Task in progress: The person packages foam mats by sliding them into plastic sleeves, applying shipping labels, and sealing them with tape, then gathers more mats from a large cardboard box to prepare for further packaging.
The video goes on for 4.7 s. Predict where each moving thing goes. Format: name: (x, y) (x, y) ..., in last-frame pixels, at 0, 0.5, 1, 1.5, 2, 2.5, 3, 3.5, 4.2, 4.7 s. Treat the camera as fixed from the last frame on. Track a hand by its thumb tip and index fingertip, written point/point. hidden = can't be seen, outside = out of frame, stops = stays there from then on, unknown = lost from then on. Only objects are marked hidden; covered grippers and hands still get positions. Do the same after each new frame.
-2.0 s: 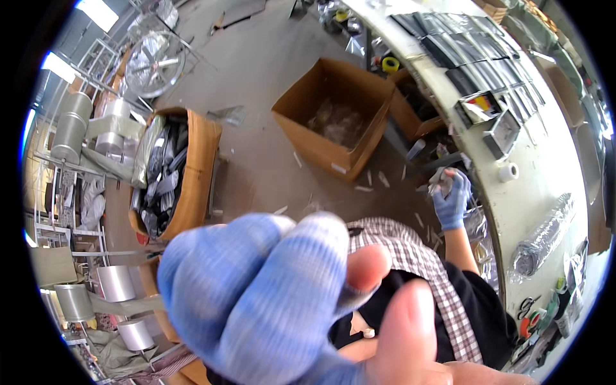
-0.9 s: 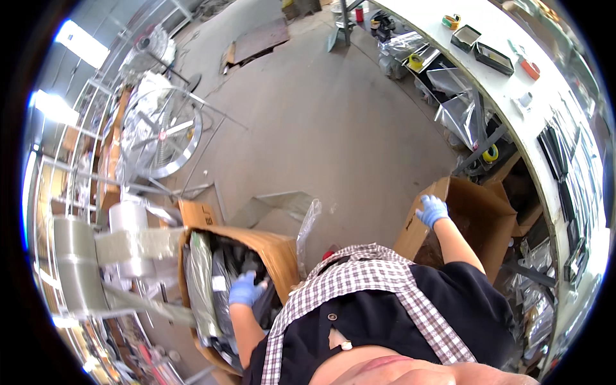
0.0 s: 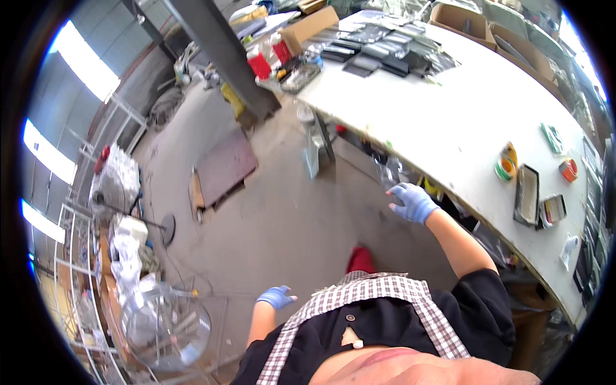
grey plastic mailer bag: hidden (320, 32) (323, 33) (305, 3) (325, 34) outside hidden hidden hidden hidden
left hand: (298, 296)/(289, 285) (310, 154)/(311, 147) (274, 164)/(275, 172) (283, 136)/(283, 140) (342, 91)/(360, 117) (441, 318)/(428, 336) outside unknown
right hand: (393, 204)/(393, 193) (346, 70)/(347, 66) (315, 59)/(318, 61) (329, 8)/(329, 9) (354, 141)/(359, 144) outside unknown

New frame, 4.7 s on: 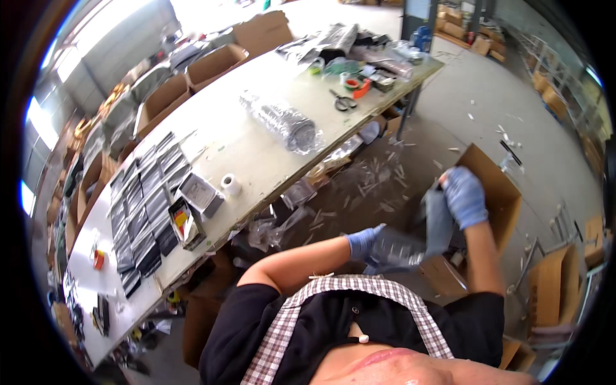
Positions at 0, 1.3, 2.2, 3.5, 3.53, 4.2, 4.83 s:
grey plastic mailer bag: (419, 241) (231, 124) (237, 120) (238, 78) (243, 80) (255, 103) (254, 96)
rolled grey mat in clear wrap: (281, 121) (281, 121) (271, 116) (319, 134) (324, 132) (340, 149) (326, 163)
left hand: (395, 232)/(399, 245) (214, 128)/(215, 132) (236, 147)/(234, 142) (235, 81)/(234, 81) (241, 80)/(240, 79) (264, 126)/(261, 126) (265, 115)/(267, 117)
right hand: (448, 177)/(449, 178) (282, 155)/(282, 156) (280, 133)/(277, 106) (375, 128)/(375, 108) (373, 122)/(376, 102) (370, 128)/(361, 132) (343, 122)/(343, 132)

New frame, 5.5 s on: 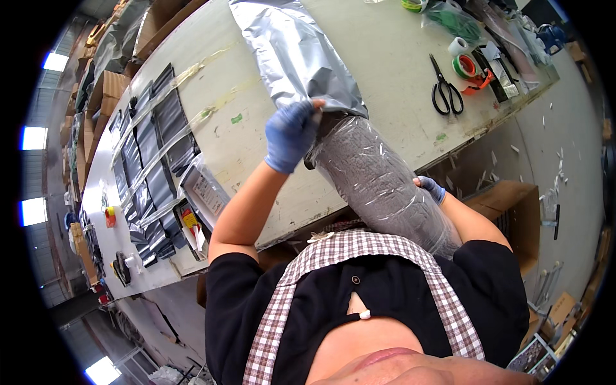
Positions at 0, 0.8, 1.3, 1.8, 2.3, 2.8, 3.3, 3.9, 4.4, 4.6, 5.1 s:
grey plastic mailer bag: (298, 63) (264, 54) (244, 63) (332, 73) (330, 70) (321, 67) (301, 67) (341, 73) (337, 85) (336, 86) (328, 76)
rolled grey mat in clear wrap: (380, 185) (378, 145) (352, 128) (352, 128) (418, 191) hidden hidden hidden hidden hidden hidden
small white sticker label: hidden hidden hidden hidden hidden hidden (481, 54) (403, 151) (351, 143) (336, 154) (338, 161)
left hand: (316, 110)/(319, 100) (322, 133)/(322, 128) (304, 132)/(301, 127) (365, 167)/(363, 161) (371, 172)/(364, 179) (330, 174)/(318, 153) (337, 152)/(335, 151) (332, 133)/(332, 125) (318, 132)/(316, 128) (318, 134)/(316, 129) (334, 122)/(331, 115)
right hand: (409, 172)/(387, 180) (394, 124)/(379, 134) (335, 71)/(338, 71) (455, 161)/(454, 166) (456, 245)/(448, 241) (456, 137)/(455, 133) (488, 76)/(482, 71) (419, 154)/(424, 148) (357, 142)/(361, 144) (343, 154)/(348, 154) (348, 161)/(351, 151)

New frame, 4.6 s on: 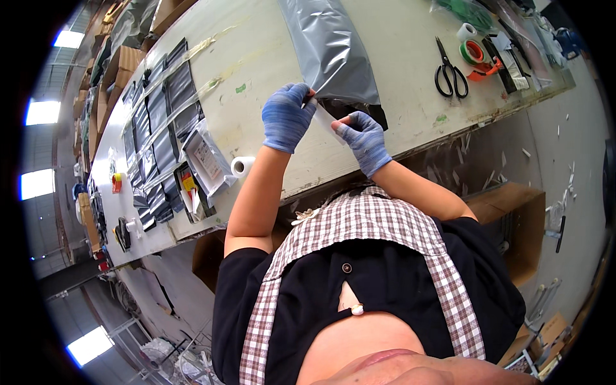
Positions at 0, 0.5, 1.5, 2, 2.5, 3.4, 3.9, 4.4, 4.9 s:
grey plastic mailer bag: (332, 56) (331, 49) (329, 42) (329, 46) (333, 50) (340, 44) (348, 84) (364, 106) (367, 115)
small white sticker label: (328, 121) (328, 126) (326, 94) hidden hidden hidden hidden hidden hidden
left hand: (312, 100)/(310, 95) (333, 93)/(330, 87) (325, 89)/(319, 86) (329, 102)/(324, 97) (341, 134)/(340, 135) (355, 146)/(347, 160) (341, 181)/(334, 175) (357, 190)/(348, 183) (357, 200)/(352, 193)
right hand: (335, 121)/(340, 122) (338, 127)/(341, 118) (329, 91)/(331, 91) (340, 103)/(340, 97) (345, 135)/(343, 126) (335, 82)/(345, 68) (411, 146)/(427, 136) (424, 164)/(425, 164) (364, 197)/(358, 187)

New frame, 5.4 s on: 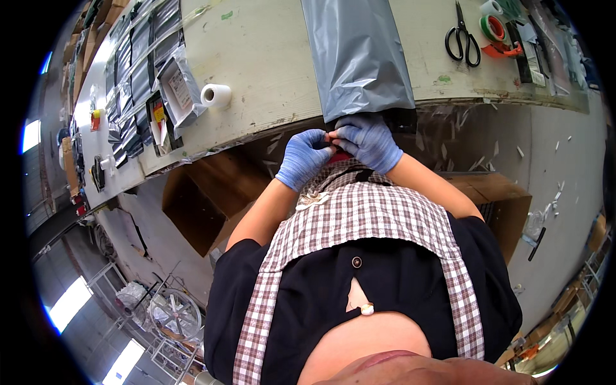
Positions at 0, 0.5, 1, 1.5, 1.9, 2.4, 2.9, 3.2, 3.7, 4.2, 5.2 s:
grey plastic mailer bag: (358, 60) (357, 55) (351, 43) (342, 41) (350, 70) (349, 69) (337, 47) (331, 39) stops
printed shipping label: hidden hidden hidden hidden hidden hidden (177, 89) (177, 89) (179, 82) (165, 92) (327, 91)
left hand: (334, 150)/(330, 143) (312, 148)/(311, 137) (321, 63)/(321, 59) (302, 111)/(304, 99) (281, 81)/(286, 76) (312, 69)/(305, 79) (297, 80)/(279, 61) (187, 101)/(182, 93) (200, 98)/(193, 90) (181, 107)/(176, 111) (302, 146)/(299, 140)
right hand: (338, 146)/(339, 138) (472, 185)/(475, 179) (402, 55)/(400, 52) (409, 104)/(409, 100) (415, 67)/(417, 68) (389, 60)/(401, 68) (393, 66)/(406, 38) (402, 55)/(410, 31) (390, 63)/(398, 38) (368, 70)/(364, 46) (338, 113)/(331, 84)

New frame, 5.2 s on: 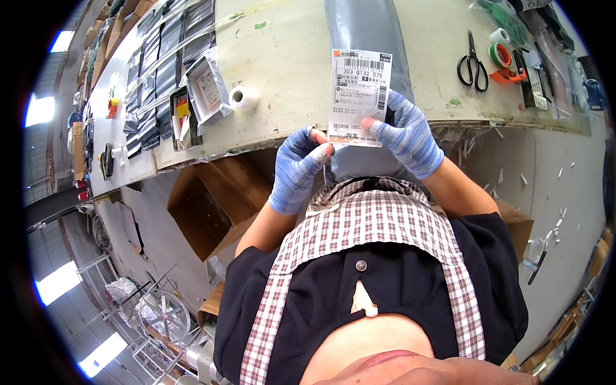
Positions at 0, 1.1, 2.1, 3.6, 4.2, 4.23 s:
printed shipping label: (359, 98) (357, 99) (338, 102) (372, 68) outside outside
left hand: (329, 148)/(326, 142) (331, 149)/(328, 142) (331, 145)/(325, 139) (277, 118)/(272, 113) (267, 148)/(255, 129) (271, 147)/(260, 126)
right hand: (364, 120)/(358, 96) (364, 121)/(359, 96) (359, 113)/(376, 69) (423, 55)/(415, 55) (405, 15)/(406, 13) (403, 12)/(406, 11)

